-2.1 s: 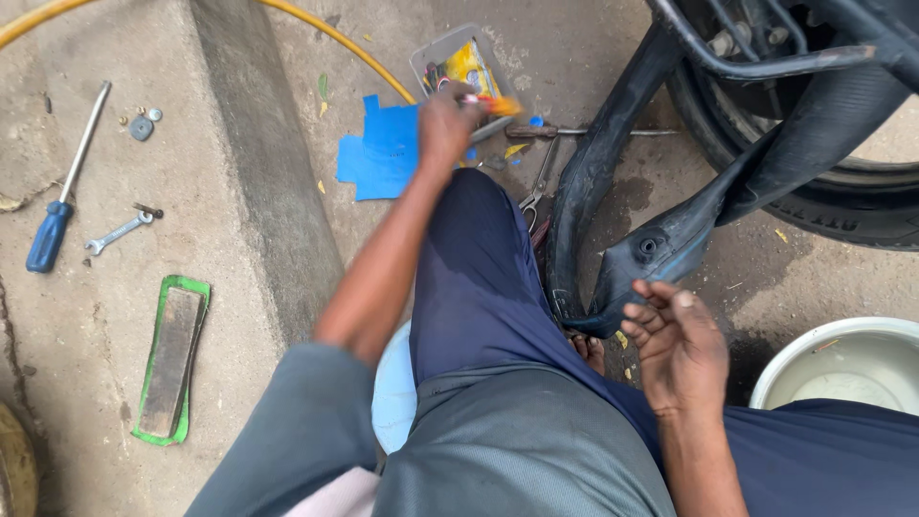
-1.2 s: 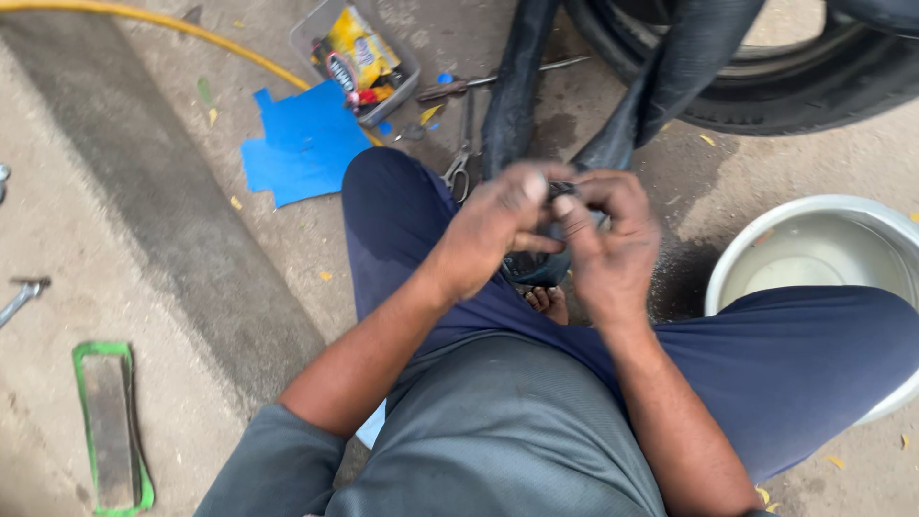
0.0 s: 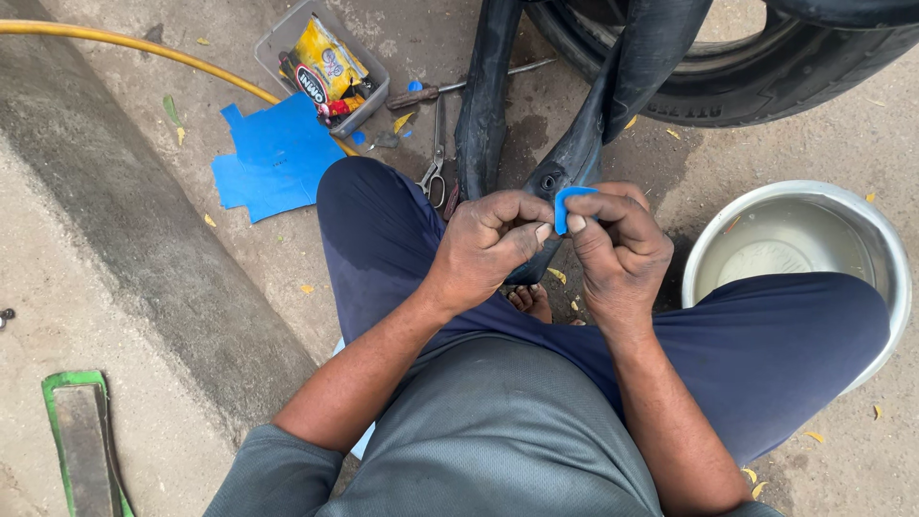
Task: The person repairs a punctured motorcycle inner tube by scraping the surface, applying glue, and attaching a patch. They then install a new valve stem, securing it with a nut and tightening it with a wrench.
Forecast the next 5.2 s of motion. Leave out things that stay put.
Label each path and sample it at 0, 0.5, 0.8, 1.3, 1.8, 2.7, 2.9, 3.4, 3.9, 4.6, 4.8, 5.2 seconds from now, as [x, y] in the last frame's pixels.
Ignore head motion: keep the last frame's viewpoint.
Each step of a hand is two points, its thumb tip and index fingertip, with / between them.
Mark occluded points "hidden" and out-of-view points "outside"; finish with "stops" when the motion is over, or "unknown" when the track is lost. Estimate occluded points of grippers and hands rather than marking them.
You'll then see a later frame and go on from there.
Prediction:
black rubber inner tube: [572, 155] [572, 155] [572, 155] [572, 155] [572, 155] [572, 155] [572, 155] [572, 155] [572, 155] [575, 183] [557, 206] [560, 216]
round black tire patch with white lettering: [569, 205] [573, 204] [570, 206] [572, 205] [571, 206] [569, 205] [565, 203] [556, 209] [548, 231] [675, 213] [651, 224] [561, 250]
left hand: [546, 230]/[556, 225] [551, 233]/[557, 227] [550, 231]/[556, 228] [548, 232]/[556, 228] [547, 234]/[553, 229] [546, 230]/[552, 226] [542, 223]/[547, 223] [532, 225]/[534, 221] [516, 234]/[519, 228] [550, 222]/[556, 181] [540, 256]/[545, 207] [546, 280]/[553, 224]
right hand: [572, 215]/[575, 205] [575, 215]/[579, 205] [573, 215]/[580, 204] [572, 215]/[582, 203] [571, 215]/[579, 204] [571, 215]/[577, 204] [570, 210]/[576, 204] [599, 199]/[584, 213] [623, 238]/[630, 219] [688, 227]/[692, 224] [661, 254]/[663, 253] [567, 270]/[578, 268]

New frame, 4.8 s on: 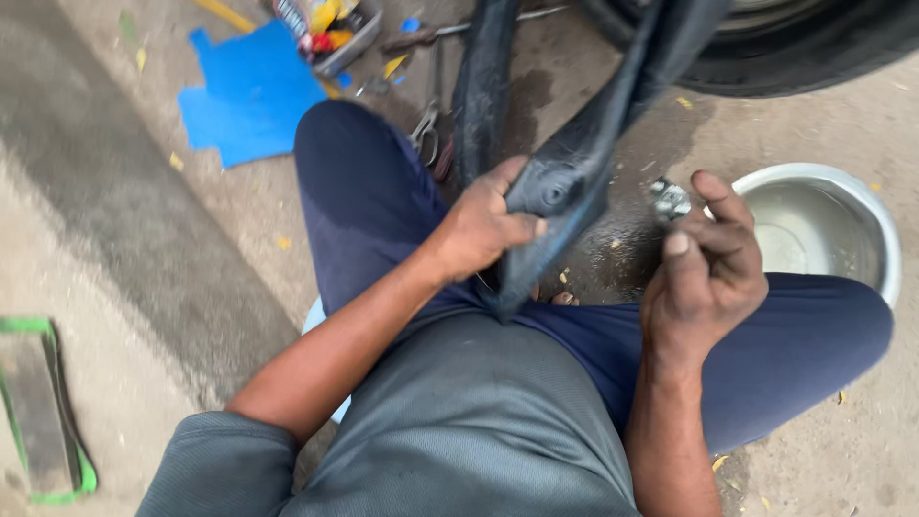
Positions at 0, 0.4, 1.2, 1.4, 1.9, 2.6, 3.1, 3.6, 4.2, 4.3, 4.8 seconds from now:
black rubber inner tube: [567, 172] [573, 184] [581, 180] [580, 177] [576, 168] [584, 142] [567, 159] [581, 148] [579, 151] [571, 152] [585, 124]
round black tire patch with white lettering: [669, 200] [567, 222] [565, 219] [562, 218] [553, 203] [558, 213] [547, 199] [545, 188] [561, 181] [554, 174] [561, 143]
left hand: [541, 226]/[551, 173] [549, 254]/[560, 192] [553, 255]/[562, 196] [562, 245]/[564, 203] [545, 218]/[551, 189] [551, 245]/[553, 171] [526, 221]/[548, 170] [544, 188]/[544, 178] [550, 181]/[547, 167] [516, 144]/[504, 117] [312, 31]/[308, 19]
right hand: [676, 234]/[679, 233] [572, 244]/[584, 243] [569, 240]/[579, 239] [569, 235]/[574, 239] [580, 223]/[595, 182] [576, 158]/[593, 156] [548, 202]/[606, 159] [584, 166]/[585, 153] [583, 178]/[586, 159] [591, 176]/[592, 164] [614, 182]/[620, 171]

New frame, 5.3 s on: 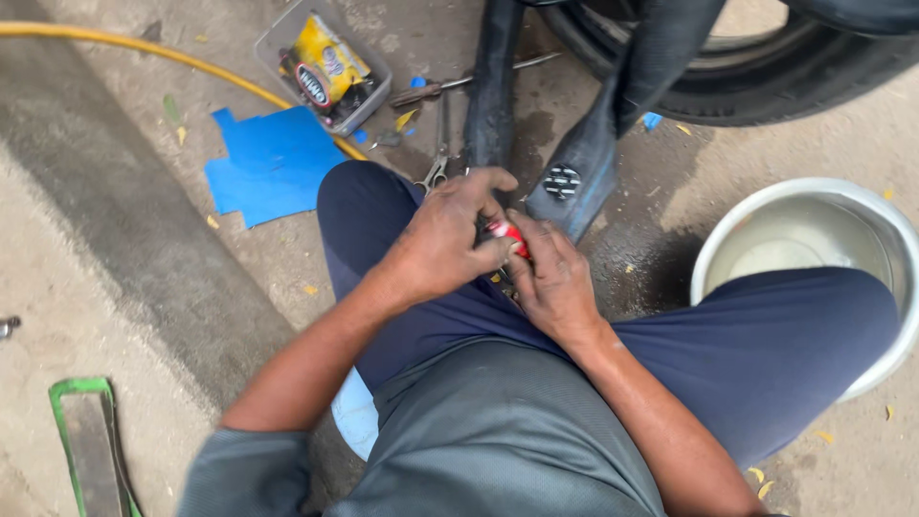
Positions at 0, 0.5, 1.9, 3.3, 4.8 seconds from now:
round black tire patch with white lettering: [561, 181] [561, 181] [561, 181] [561, 181] [569, 207]
red and yellow glue tube: [511, 240] [559, 229] [557, 234] [559, 245] [316, 81]
left hand: [499, 246]/[499, 182] [543, 217]/[548, 194] [537, 203]/[557, 197] [544, 181]/[562, 181] [560, 202]/[569, 198]
right hand: [506, 253]/[522, 202] [539, 240]/[559, 205] [551, 244]/[553, 234] [564, 231]/[565, 222] [577, 209]/[575, 194]

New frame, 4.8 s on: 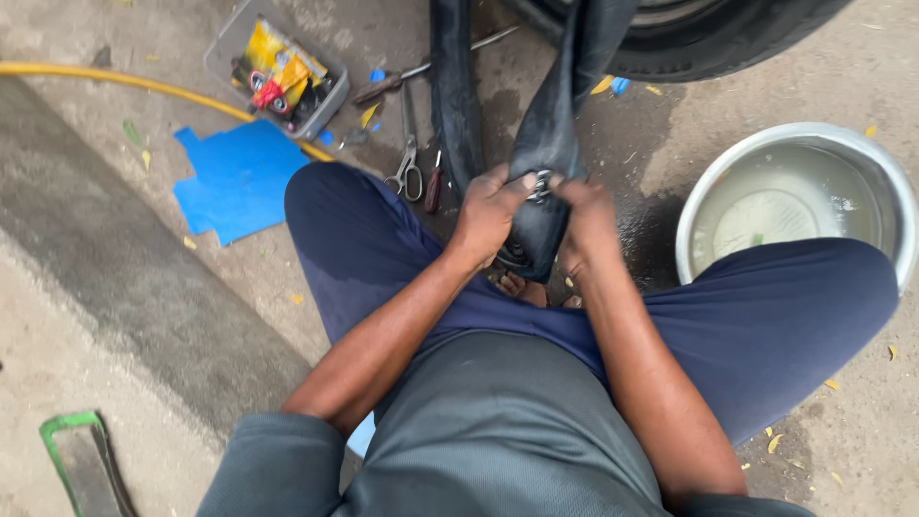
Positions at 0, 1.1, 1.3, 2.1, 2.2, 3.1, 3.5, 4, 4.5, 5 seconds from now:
black rubber inner tube: [546, 155] [550, 157] [544, 137] [558, 155] [541, 166] [543, 166] [538, 163] [541, 166] [533, 156] [538, 167]
round black tire patch with white lettering: [541, 184] [541, 198] [536, 174] [544, 186] [532, 192] [534, 197] [528, 202] [532, 199] [521, 189] [499, 195]
left hand: [531, 180]/[540, 175] [536, 195]/[527, 177] [529, 183]/[535, 163] [516, 191]/[531, 189] [500, 199]/[521, 193] [514, 203]/[532, 190] [511, 208]/[528, 193] [514, 216]/[529, 191] [514, 185]/[517, 182] [556, 136]/[552, 142]
right hand: [549, 185]/[547, 170] [552, 197]/[547, 177] [548, 201]/[546, 161] [550, 204]/[560, 182] [549, 218]/[543, 184] [541, 213]/[576, 174] [544, 193]/[542, 174] [524, 201]/[550, 183] [530, 199]/[528, 185] [499, 206]/[514, 215]

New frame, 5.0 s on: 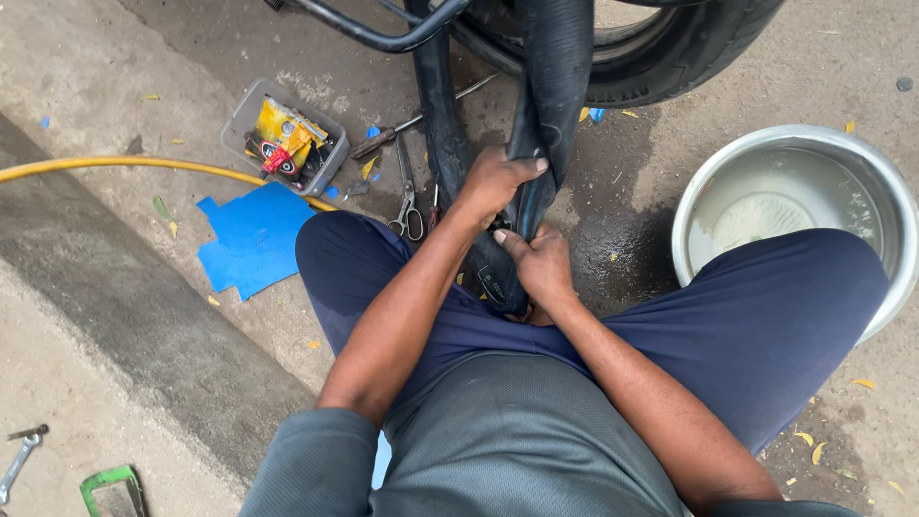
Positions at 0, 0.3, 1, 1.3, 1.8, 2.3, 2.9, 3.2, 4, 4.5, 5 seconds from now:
black rubber inner tube: [531, 194] [529, 200] [523, 185] [530, 193] [530, 190] [521, 204] [549, 202] [567, 217] [626, 233] [543, 210] [508, 202]
round black tire patch with white lettering: [498, 224] [490, 228] [508, 225] [518, 216] [521, 225] [499, 222] hidden hidden [611, 222] [524, 192] [502, 189]
left hand: [545, 163]/[542, 170] [552, 164]/[550, 156] [528, 202]/[524, 195] [511, 215]/[508, 217] [511, 235]/[522, 211] [489, 215]/[499, 197] [545, 248]/[531, 181] [556, 250]/[555, 234] [513, 180]/[466, 159] [534, 249]/[539, 258] [505, 270]/[475, 234]
right hand: [500, 234]/[516, 242] [490, 243]/[499, 253] [507, 236]/[506, 229] [529, 228]/[524, 213] [531, 206]/[526, 189] [535, 157]/[536, 148] [552, 195]/[558, 170] [581, 188]/[573, 186] [636, 257]/[620, 264] [549, 203]/[542, 204] [541, 166]/[519, 164]

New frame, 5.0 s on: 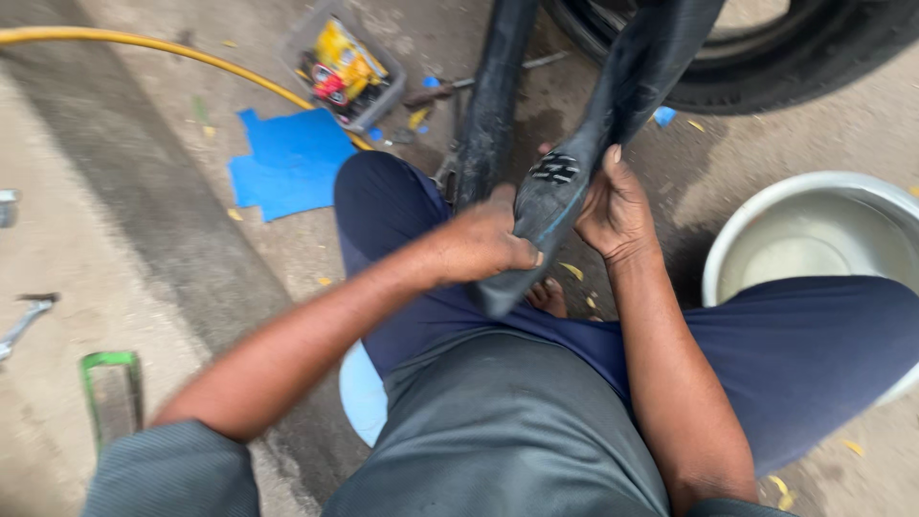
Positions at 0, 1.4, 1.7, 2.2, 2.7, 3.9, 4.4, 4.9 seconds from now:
black rubber inner tube: [557, 184] [532, 166] [533, 177] [525, 166] [538, 177] [579, 191] [563, 184] [557, 194]
round black tire patch with white lettering: [554, 169] [509, 177] [517, 179] [505, 168] [517, 174] [546, 209] [532, 196] [529, 197]
left hand: [541, 250]/[516, 209] [524, 217]/[511, 191] [505, 261]/[489, 200] [491, 251]/[488, 227] [530, 195]/[521, 178] [566, 250]/[534, 173] [560, 230]/[526, 168] [566, 245]/[536, 171]
right hand: [599, 155]/[574, 149] [534, 169]/[525, 166] [557, 171]/[544, 163] [527, 184]/[517, 171] [575, 163]/[550, 155] [611, 141]/[615, 130] [590, 162]/[578, 157] [575, 182]/[567, 175]

